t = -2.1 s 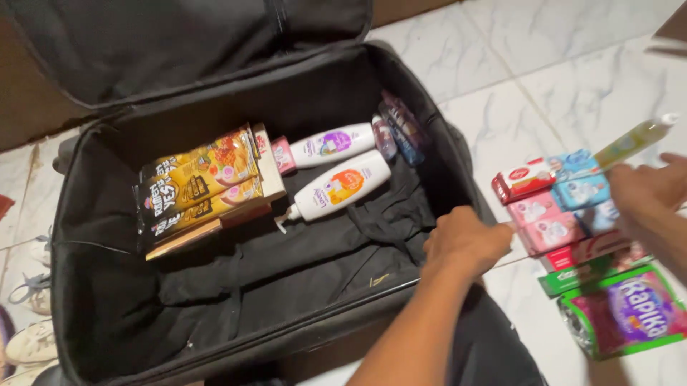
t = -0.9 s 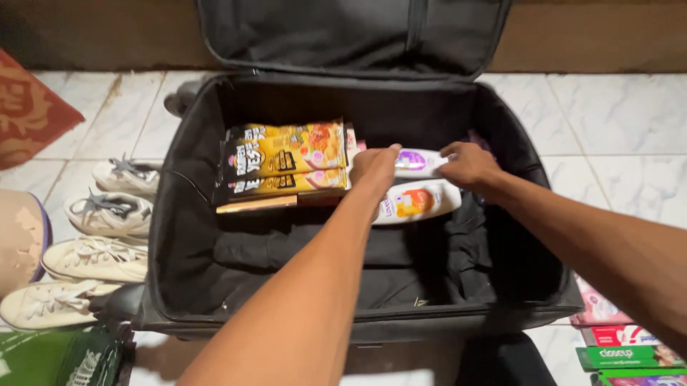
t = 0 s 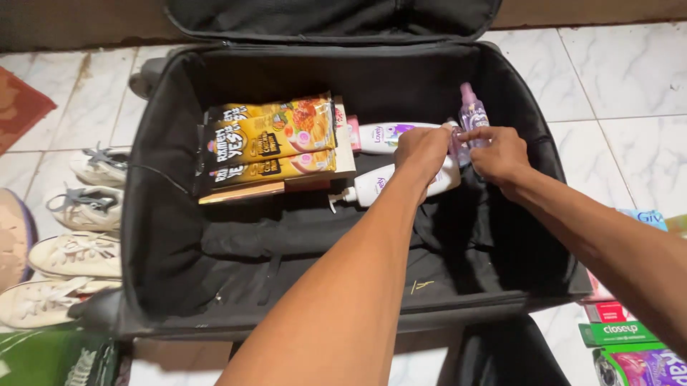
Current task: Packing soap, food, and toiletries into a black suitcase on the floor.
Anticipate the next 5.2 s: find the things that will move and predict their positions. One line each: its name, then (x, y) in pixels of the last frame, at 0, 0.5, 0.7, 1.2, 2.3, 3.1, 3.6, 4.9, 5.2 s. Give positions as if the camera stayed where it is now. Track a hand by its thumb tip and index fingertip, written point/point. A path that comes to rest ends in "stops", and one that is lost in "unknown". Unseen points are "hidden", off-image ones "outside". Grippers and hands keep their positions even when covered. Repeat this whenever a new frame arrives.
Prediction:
purple spray bottle with pink cap: (473, 120) (491, 88) (568, 58) (643, 28) outside outside outside outside outside
left hand: (448, 123)/(449, 145) (486, 46)/(498, 29) (552, 33)/outside outside outside (681, 220)/(655, 211) (623, 235)/(600, 225) (424, 230)/(412, 211) (366, 263)/(355, 249)
right hand: (473, 156)/(462, 141) (517, 150)/(509, 104) outside/(573, 88) outside outside outside outside (674, 184)/outside (562, 188)/(561, 160)

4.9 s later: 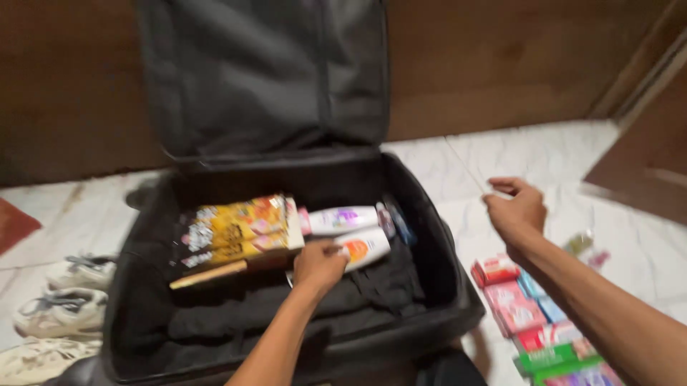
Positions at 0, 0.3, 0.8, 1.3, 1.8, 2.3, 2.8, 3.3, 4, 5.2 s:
blue spray bottle with clear cap: (399, 224) (399, 224) (399, 224) (399, 224) (387, 195) (388, 212) (346, 181) (310, 134) (369, 143) (603, 250)
left hand: (347, 257)/(339, 247) (306, 290)/(298, 284) (297, 230)/(298, 238) (346, 203)/(345, 217) (347, 200)/(344, 210) (344, 207)/(342, 214) (343, 179)/(346, 186) (315, 129)/(306, 120) (387, 138)/(374, 106) (440, 255)/(423, 237)
right hand: (487, 198)/(493, 184) (420, 207)/(419, 192) (385, 249)/(396, 229) (382, 229)/(390, 215) (387, 223)/(390, 212) (393, 231)/(387, 228) (365, 204)/(361, 199) (336, 180)/(351, 166) (433, 96)/(423, 94) (637, 246)/(651, 239)

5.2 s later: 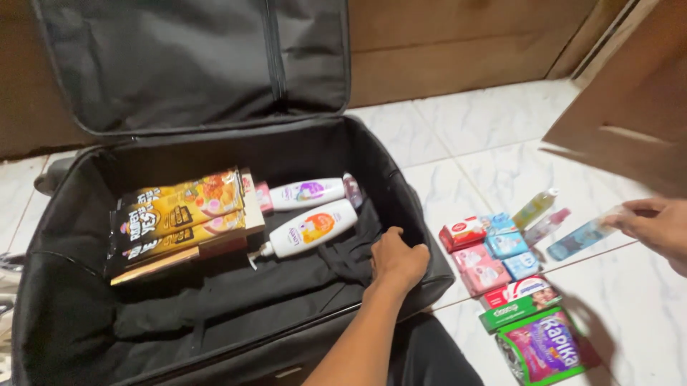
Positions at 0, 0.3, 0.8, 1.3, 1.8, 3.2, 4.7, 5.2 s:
maroon spray bottle with white cap: (352, 190) (352, 190) (352, 190) (352, 190) (352, 190) (363, 199) (322, 47) (322, 51)
left hand: (419, 249)/(399, 230) (421, 246)/(402, 233) (422, 245)/(404, 235) (400, 237)/(383, 229) (330, 195)/(313, 191) (323, 184)/(313, 186) (269, 141)/(283, 111) (283, 151)/(274, 123)
right hand: (606, 222)/(618, 214) (600, 238)/(619, 230) (588, 236)/(603, 227) unknown

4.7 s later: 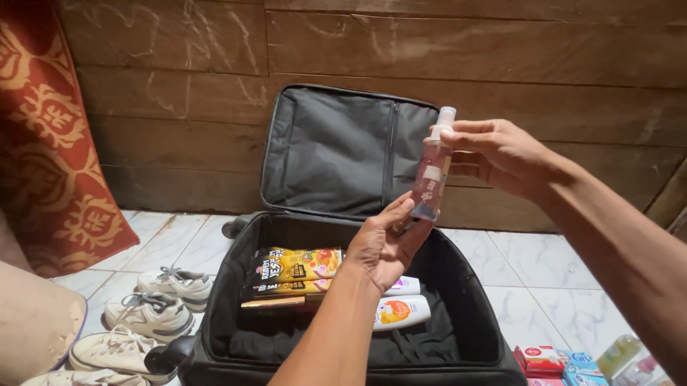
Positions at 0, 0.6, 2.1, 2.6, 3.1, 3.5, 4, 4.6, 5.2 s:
white pump bottle with orange label: (395, 311) (395, 311) (395, 311) (395, 311) (395, 311) (395, 311) (400, 299) (398, 317) (433, 288)
left hand: (411, 204)/(416, 193) (411, 213)/(407, 199) (440, 305)/(441, 304) (439, 310)/(439, 308) (376, 295)/(375, 299) (326, 278)/(330, 288) (337, 275)/(334, 291) (351, 287)/(346, 302) (400, 295)/(395, 305)

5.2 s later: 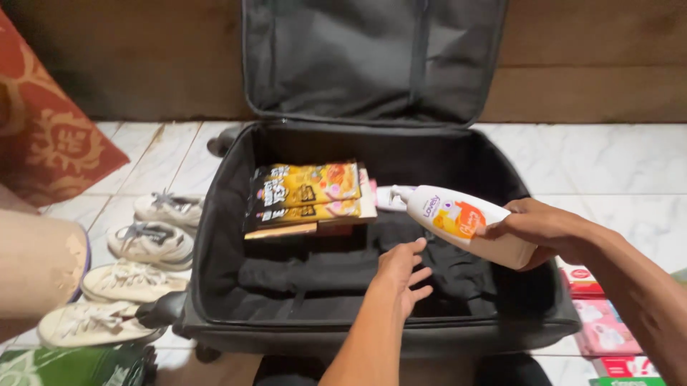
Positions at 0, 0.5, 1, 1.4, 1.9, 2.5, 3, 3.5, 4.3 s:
white pump bottle with orange label: (467, 225) (543, 187) (601, 176) (590, 175) (549, 208) (540, 225) stops
white pump bottle with purple label: (395, 197) (395, 197) (395, 197) (395, 197) (395, 197) (395, 197) (395, 197) (412, 191) (415, 196)
left hand: (423, 240)/(416, 244) (550, 207)/(537, 188) (582, 213)/(561, 200) (505, 219)/(488, 214) (466, 221)/(453, 220) (454, 211)/(448, 213) (404, 181)/(400, 190) (404, 204)/(396, 218) (410, 221)/(400, 234)
right hand: (478, 234)/(492, 229) (581, 246)/(550, 227) (630, 236)/(599, 228) (615, 212)/(600, 216) (567, 233)/(561, 237) (572, 210)/(577, 209) (473, 178)/(471, 160) (428, 196)/(427, 176) (438, 212)/(445, 185)

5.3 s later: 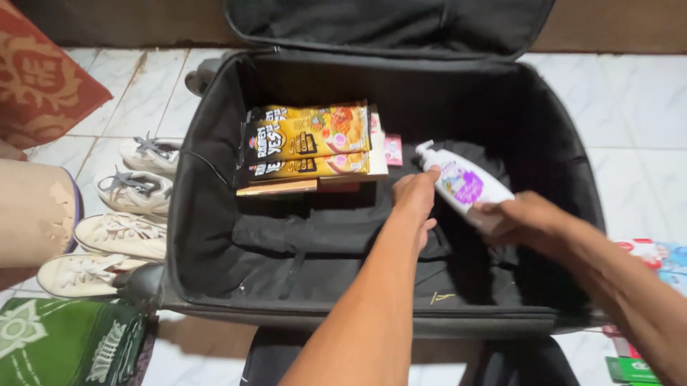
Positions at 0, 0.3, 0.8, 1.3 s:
white pump bottle with purple label: (467, 188) (487, 196) (509, 181) outside
left hand: (437, 169)/(430, 177) (469, 177)/(452, 179) (512, 164)/(500, 149) (549, 173)/(509, 159)
right hand: (482, 209)/(480, 219) (503, 232)/(486, 243) (553, 240)/(511, 229) outside/(667, 203)

